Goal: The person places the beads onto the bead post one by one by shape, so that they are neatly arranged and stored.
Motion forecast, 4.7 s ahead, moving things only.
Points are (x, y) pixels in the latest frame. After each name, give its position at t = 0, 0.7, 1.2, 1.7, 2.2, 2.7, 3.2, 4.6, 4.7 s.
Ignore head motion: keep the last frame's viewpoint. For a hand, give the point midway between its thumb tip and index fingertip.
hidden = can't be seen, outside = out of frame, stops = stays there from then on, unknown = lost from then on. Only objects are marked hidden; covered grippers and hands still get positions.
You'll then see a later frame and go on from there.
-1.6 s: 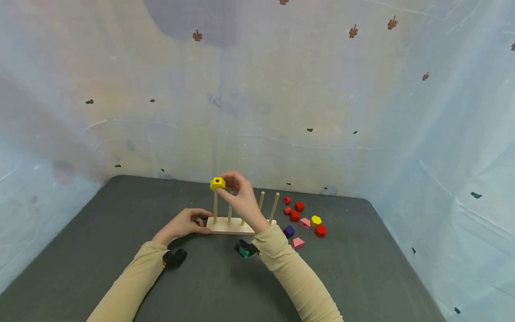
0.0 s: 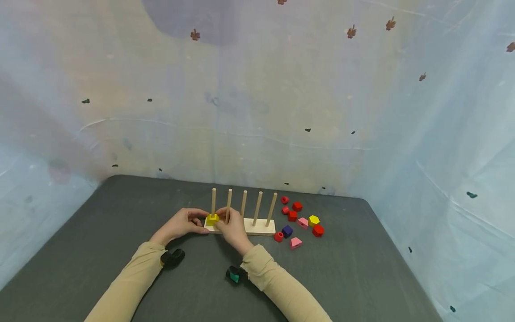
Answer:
red hexagonal bead: (319, 231) (319, 231) (319, 231) (319, 231) (319, 231) (319, 231) (318, 231) (317, 219) (314, 214)
right hand: (212, 219) (227, 219) (269, 217) (310, 207) (321, 213) (317, 224) (317, 228) (314, 221) (311, 214)

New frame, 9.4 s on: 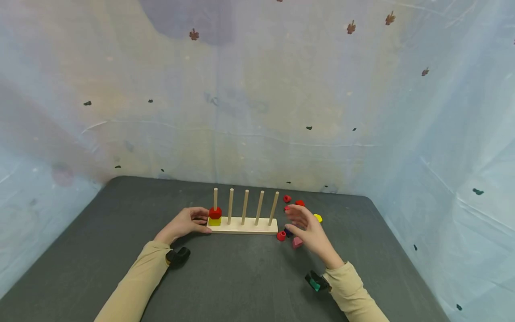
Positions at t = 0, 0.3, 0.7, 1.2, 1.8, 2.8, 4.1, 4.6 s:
yellow hexagonal bead: (318, 218) (318, 218) (318, 218) (316, 222) (316, 223) (319, 226) (276, 174) (228, 176)
right hand: (284, 217) (308, 210) (317, 216) (314, 219) (313, 222) (318, 225) (272, 174) (225, 176)

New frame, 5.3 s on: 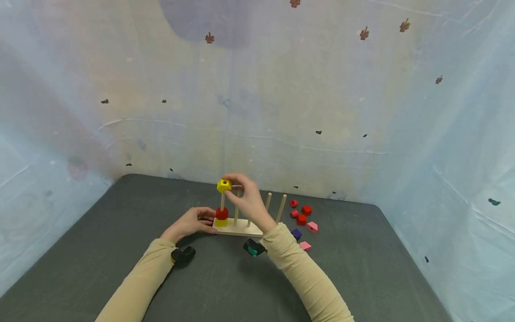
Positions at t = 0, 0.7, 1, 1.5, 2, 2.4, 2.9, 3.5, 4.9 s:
yellow hexagonal bead: (224, 186) (223, 196) (223, 204) stops
right hand: (219, 185) (220, 195) (220, 202) (223, 205) (237, 214) (257, 216) (286, 221) (301, 234) (303, 250)

